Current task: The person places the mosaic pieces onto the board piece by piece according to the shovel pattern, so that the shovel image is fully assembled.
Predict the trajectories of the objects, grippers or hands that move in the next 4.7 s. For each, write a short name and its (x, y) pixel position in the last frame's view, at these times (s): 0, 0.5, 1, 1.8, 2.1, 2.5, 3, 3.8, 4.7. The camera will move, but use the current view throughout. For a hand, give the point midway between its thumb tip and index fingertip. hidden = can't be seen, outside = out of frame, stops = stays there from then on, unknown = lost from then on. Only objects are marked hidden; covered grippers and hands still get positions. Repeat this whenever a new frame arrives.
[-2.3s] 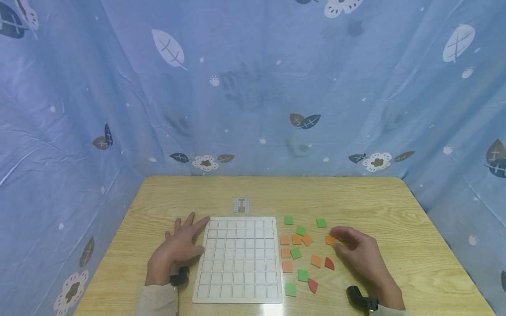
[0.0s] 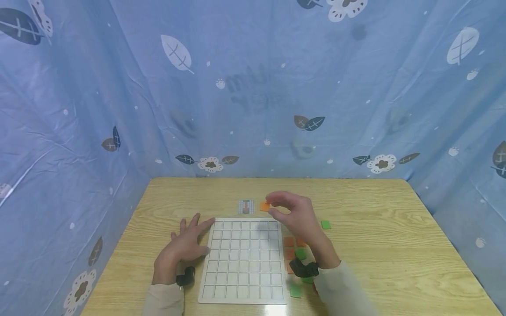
orange square mosaic tile: (265, 206) (250, 219) (246, 231) stops
right hand: (269, 206) (253, 219) (247, 230) (247, 232) (250, 226) (268, 211) (306, 203) (328, 217) (329, 224)

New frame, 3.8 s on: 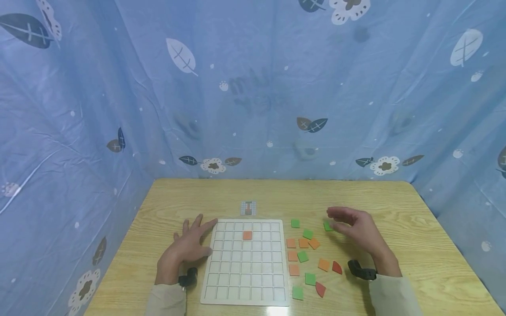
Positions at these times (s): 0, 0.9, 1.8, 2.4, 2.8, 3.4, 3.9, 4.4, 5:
green square mosaic tile: (328, 226) (328, 227) (329, 226) (330, 224) (326, 215) (298, 203) (273, 202) (255, 209) (243, 218)
right hand: (331, 219) (332, 226) (333, 225) (335, 221) (331, 213) (303, 202) (277, 201) (259, 208) (245, 218)

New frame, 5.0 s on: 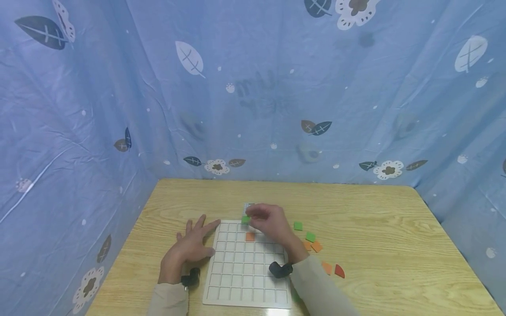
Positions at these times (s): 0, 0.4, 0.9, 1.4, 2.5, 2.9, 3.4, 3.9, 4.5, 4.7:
right hand: (248, 219) (244, 224) (243, 226) (241, 225) (266, 213) (281, 210) (296, 212) (305, 215) (304, 219) (303, 220)

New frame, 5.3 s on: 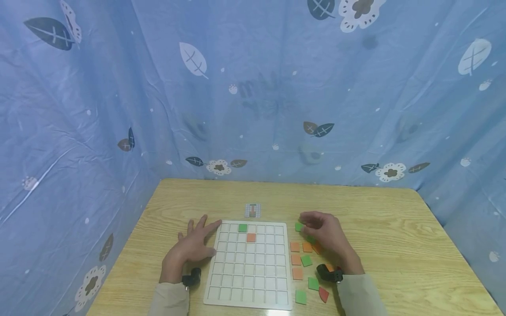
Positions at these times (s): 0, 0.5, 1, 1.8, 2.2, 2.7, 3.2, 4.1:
green square mosaic tile: (299, 226) (299, 227) (299, 227) (300, 226) (300, 224) (299, 218) (289, 215) (264, 219)
right hand: (303, 224) (302, 226) (303, 227) (303, 226) (304, 225) (301, 218) (293, 214) (267, 219)

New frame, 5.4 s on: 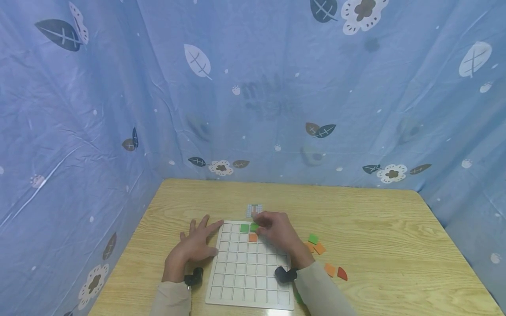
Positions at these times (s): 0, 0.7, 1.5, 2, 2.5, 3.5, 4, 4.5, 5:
right hand: (255, 226) (254, 228) (270, 223) (299, 225) (325, 231) (320, 236) stops

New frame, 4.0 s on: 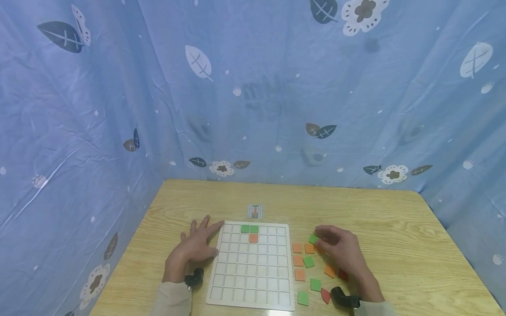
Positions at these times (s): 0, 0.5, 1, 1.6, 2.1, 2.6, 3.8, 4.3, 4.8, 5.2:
green square mosaic tile: (314, 239) (314, 238) (314, 237) (315, 234) (316, 234) (320, 231) (299, 219) (287, 219) (276, 220) (269, 222)
right hand: (317, 238) (318, 237) (318, 235) (320, 234) (320, 233) (324, 231) (303, 219) (290, 219) (278, 220) (272, 222)

